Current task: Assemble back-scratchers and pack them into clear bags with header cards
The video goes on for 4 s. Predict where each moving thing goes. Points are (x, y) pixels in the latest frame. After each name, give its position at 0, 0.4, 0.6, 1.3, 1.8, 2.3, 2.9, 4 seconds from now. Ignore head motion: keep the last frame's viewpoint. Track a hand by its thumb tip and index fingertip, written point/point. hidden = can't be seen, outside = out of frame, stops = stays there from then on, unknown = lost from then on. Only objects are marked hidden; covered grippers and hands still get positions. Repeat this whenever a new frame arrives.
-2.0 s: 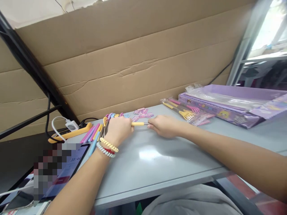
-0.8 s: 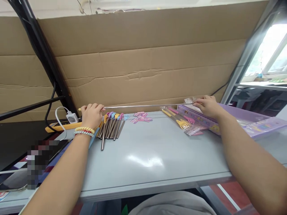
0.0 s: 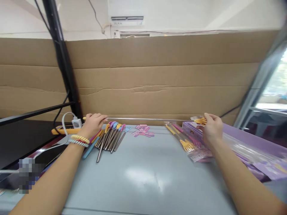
yellow telescopic back-scratcher: (146, 119) (147, 121) (153, 123) (151, 125) (140, 141) (153, 120) (168, 118) (158, 133)
left hand: (105, 119)/(108, 119) (108, 123)/(107, 123) (115, 125)/(114, 126) (121, 129)/(117, 132) (142, 144)/(135, 145) (120, 122)/(114, 127) (107, 114)/(103, 123) (145, 140)/(139, 140)
right hand: (201, 114)/(206, 115) (197, 120)/(204, 118) (195, 119)/(200, 118) (182, 119)/(181, 124) (149, 140)/(150, 152) (191, 109)/(194, 119) unknown

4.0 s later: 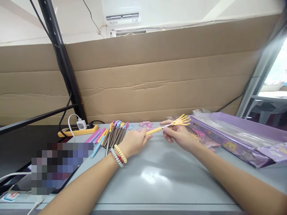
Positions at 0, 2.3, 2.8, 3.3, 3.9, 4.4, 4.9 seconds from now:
long clear plastic bag: hidden hidden hidden hidden (147, 121) (154, 122) (138, 126)
left hand: (150, 136)/(144, 136) (148, 149)/(143, 147) (148, 149)/(143, 147) (148, 149)/(143, 147) (154, 143)/(149, 137) (144, 128)/(141, 139) (135, 121)/(135, 128)

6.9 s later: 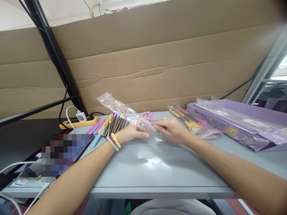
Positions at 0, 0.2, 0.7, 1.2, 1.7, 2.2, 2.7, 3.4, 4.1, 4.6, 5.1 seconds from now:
yellow telescopic back-scratcher: (165, 119) (165, 119) (165, 119) (165, 119) (179, 132) (162, 124) (159, 124) (159, 125) (159, 128) stops
long clear plastic bag: (128, 113) (126, 112) (125, 107) (114, 101) (118, 104) (115, 104) (115, 103) (115, 104) (117, 104) (116, 104) (119, 103)
left hand: (151, 136)/(153, 119) (150, 138)/(152, 117) (152, 134)/(150, 127) (143, 120)/(141, 118) (137, 115)/(130, 109) (135, 114)/(126, 107) (136, 115)/(127, 106) (137, 117)/(130, 107) (139, 119)/(133, 108) (139, 119)/(133, 108) (138, 123)/(137, 111)
right hand: (155, 126)/(153, 131) (154, 128)/(156, 135) (153, 131)/(149, 129) (161, 123)/(163, 114) (174, 132)/(179, 133) (162, 128)/(159, 127) (160, 127)/(164, 130) (161, 128)/(164, 131) (159, 131)/(162, 133) stops

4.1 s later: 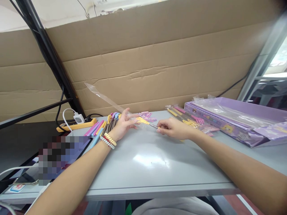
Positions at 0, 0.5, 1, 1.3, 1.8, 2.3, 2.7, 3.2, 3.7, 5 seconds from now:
yellow telescopic back-scratcher: (157, 127) (157, 128) (156, 127) (155, 128) (153, 127) (149, 127) (143, 128) (140, 121) (144, 125) (146, 123)
long clear plastic bag: (114, 105) (113, 105) (117, 104) (116, 103) (113, 104) (110, 100) (111, 99) (122, 93) (127, 88) (150, 94)
left hand: (138, 119)/(131, 108) (137, 120)/(131, 109) (136, 123)/(135, 111) (140, 128)/(140, 114) (140, 127)/(142, 114) (135, 122)/(136, 113) (136, 112)/(139, 112) (150, 122)/(147, 127) (157, 131)/(151, 134) (155, 137)/(148, 141)
right hand: (158, 131)/(160, 133) (158, 131)/(159, 133) (158, 129)/(159, 131) (157, 131)/(158, 132) (153, 131)/(157, 132) (155, 137)/(165, 139) (149, 141)/(156, 144) (147, 145)/(151, 143) (146, 146)/(154, 143) (149, 136)/(149, 132)

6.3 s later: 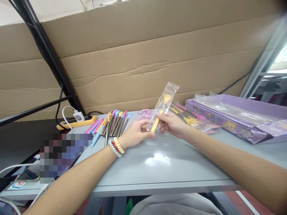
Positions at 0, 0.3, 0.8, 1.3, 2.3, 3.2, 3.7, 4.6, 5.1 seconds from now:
yellow telescopic back-scratcher: (160, 114) (159, 110) (158, 112) (154, 120) (148, 121) stops
long clear plastic bag: (162, 108) (160, 106) (158, 110) (154, 120) (148, 120) stops
left hand: (157, 136)/(156, 125) (158, 135)/(156, 127) (154, 134)/(153, 118) (150, 131)/(153, 124) (154, 134)/(157, 131) (151, 128)/(150, 128) (150, 131)/(150, 134) (154, 134)/(153, 132) (152, 132)/(151, 132)
right hand: (155, 113)/(157, 123) (152, 118)/(154, 126) (150, 122)/(153, 130) (149, 125)/(155, 134) (150, 130)/(153, 133) (153, 135)/(156, 136) (155, 139)/(157, 142) (155, 132)/(158, 133) (155, 130)/(159, 130)

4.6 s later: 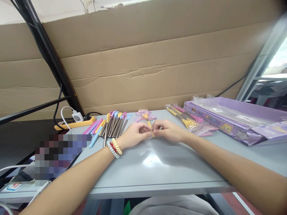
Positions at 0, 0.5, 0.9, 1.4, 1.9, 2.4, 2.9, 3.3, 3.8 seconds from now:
yellow telescopic back-scratcher: (148, 122) (149, 122) (147, 122) (149, 123) (150, 122) (145, 114) (139, 116) stops
long clear plastic bag: (148, 121) (149, 121) (147, 121) (148, 122) (149, 121) (142, 111) (134, 112) stops
left hand: (153, 135)/(152, 133) (151, 133)/(150, 133) (150, 128)/(147, 132) (154, 130)/(148, 127) (155, 132)/(145, 117) (151, 130)/(144, 114) (155, 137)/(151, 122) (157, 140)/(154, 129) (156, 139)/(150, 124)
right hand: (154, 133)/(157, 134) (154, 132)/(158, 131) (156, 131)/(158, 131) (158, 128)/(163, 126) (156, 132)/(163, 130) (155, 132)/(163, 133) (155, 132)/(165, 133) (157, 134)/(163, 134) (156, 133)/(162, 134)

